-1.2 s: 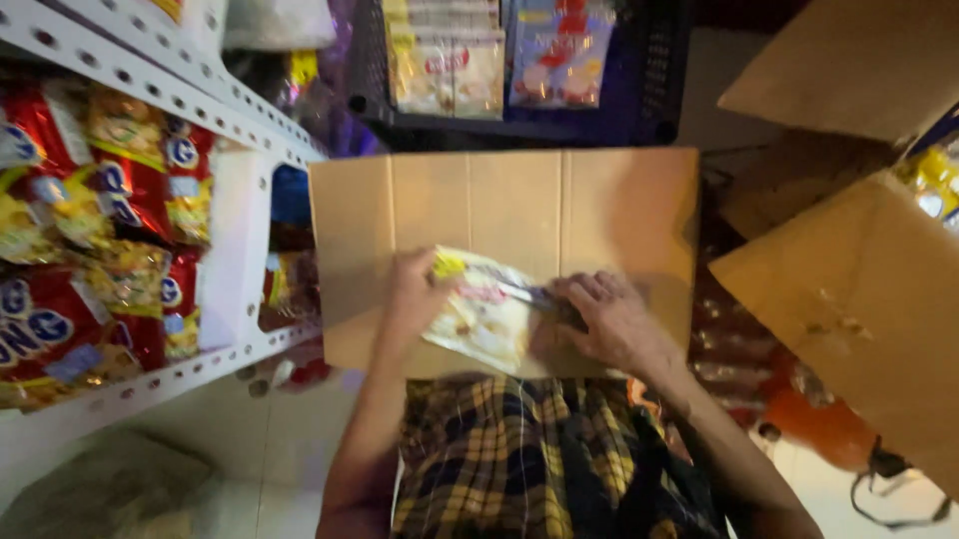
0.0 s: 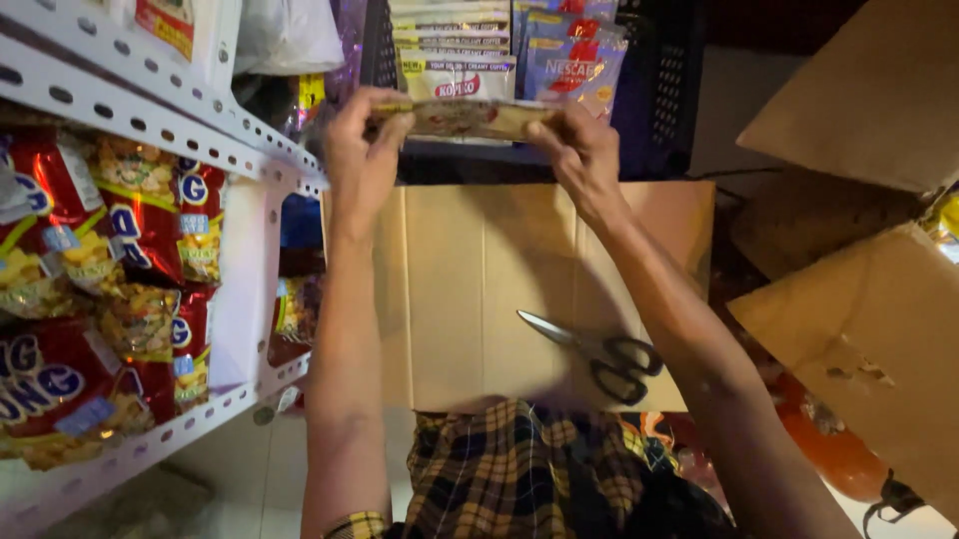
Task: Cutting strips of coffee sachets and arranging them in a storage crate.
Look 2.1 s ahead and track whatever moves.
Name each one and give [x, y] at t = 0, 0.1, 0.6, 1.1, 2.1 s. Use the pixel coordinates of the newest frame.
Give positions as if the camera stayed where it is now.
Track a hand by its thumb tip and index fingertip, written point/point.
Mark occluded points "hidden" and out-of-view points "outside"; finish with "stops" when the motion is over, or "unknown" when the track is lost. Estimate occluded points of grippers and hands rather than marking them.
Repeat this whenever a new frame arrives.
left hand: [410, 119]/[405, 101] [409, 97]/[401, 85] [409, 107]/[405, 95] [433, 114]/[430, 86] [435, 107]/[400, 84]
right hand: [533, 127]/[536, 123] [524, 110]/[529, 115] [500, 128]/[504, 123] [484, 131]/[489, 125] [491, 122]/[509, 90]

